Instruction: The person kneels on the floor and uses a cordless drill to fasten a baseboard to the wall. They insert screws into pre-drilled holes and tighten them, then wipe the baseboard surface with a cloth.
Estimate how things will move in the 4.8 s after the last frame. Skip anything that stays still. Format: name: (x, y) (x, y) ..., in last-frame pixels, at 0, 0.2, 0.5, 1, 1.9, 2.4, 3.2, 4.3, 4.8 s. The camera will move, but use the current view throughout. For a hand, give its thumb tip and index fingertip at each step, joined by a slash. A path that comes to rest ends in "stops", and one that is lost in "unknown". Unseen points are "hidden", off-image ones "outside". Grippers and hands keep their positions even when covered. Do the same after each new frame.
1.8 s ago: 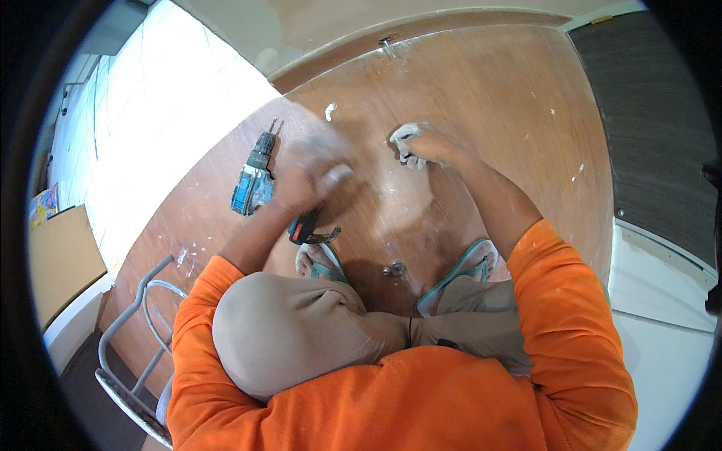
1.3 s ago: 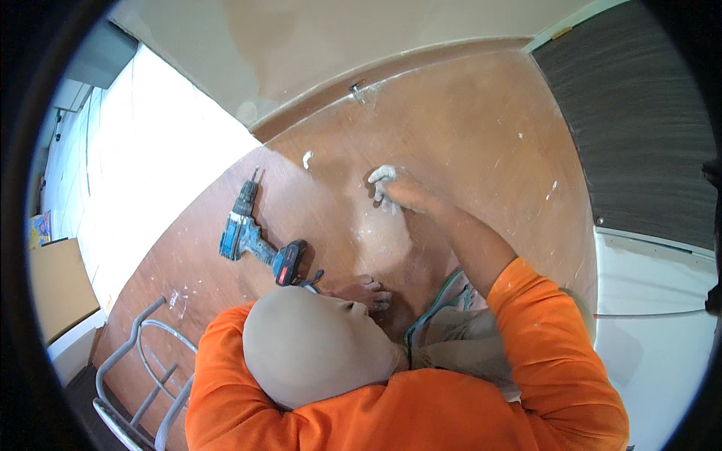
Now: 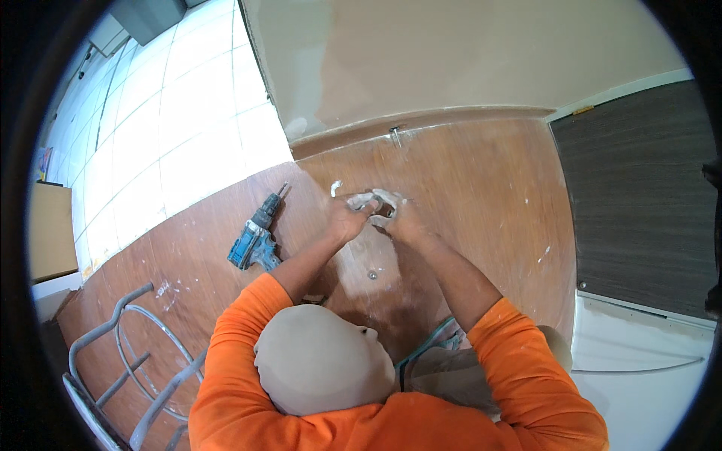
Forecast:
round metal door stop flange: (378, 205) (381, 193) (405, 165) (397, 138) (399, 134) (394, 130) stops
metal door stop sleeve: hidden hidden hidden hidden hidden (413, 171) (405, 154) (398, 143) (398, 142)
small metal door stop cap: (372, 274) (372, 274) (384, 244) hidden hidden hidden (351, 206) stops
left hand: (374, 204)/(370, 199) (379, 209)/(372, 199) (387, 272)/(397, 257) (378, 240)/(390, 229) (377, 236)/(392, 228) (377, 235)/(386, 223) (362, 222)/(362, 212) stops
right hand: (375, 216)/(378, 194) (378, 201)/(385, 186) (400, 168)/(409, 163) (404, 153)/(403, 153) (402, 149)/(406, 146) (417, 161)/(409, 157) (406, 159)/(406, 153) (408, 145)/(402, 139) (410, 164)/(405, 159)

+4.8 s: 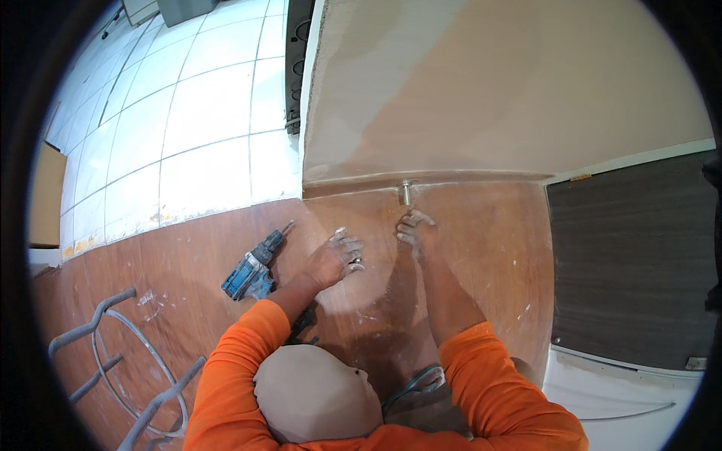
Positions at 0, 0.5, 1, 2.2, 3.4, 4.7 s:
small metal door stop cap: (357, 260) (360, 242) (388, 237) (406, 212) (399, 205) (400, 208)
left hand: (360, 268)/(360, 253) (365, 249)/(362, 237) (367, 254)/(364, 231) (355, 263)/(353, 243) (396, 196)/(381, 198) (395, 191)/(384, 192)
right hand: (413, 217)/(408, 211) (372, 246)/(367, 239) (393, 237)/(386, 228) (413, 214)/(407, 207) (399, 209)/(402, 202) (399, 211)/(401, 204)

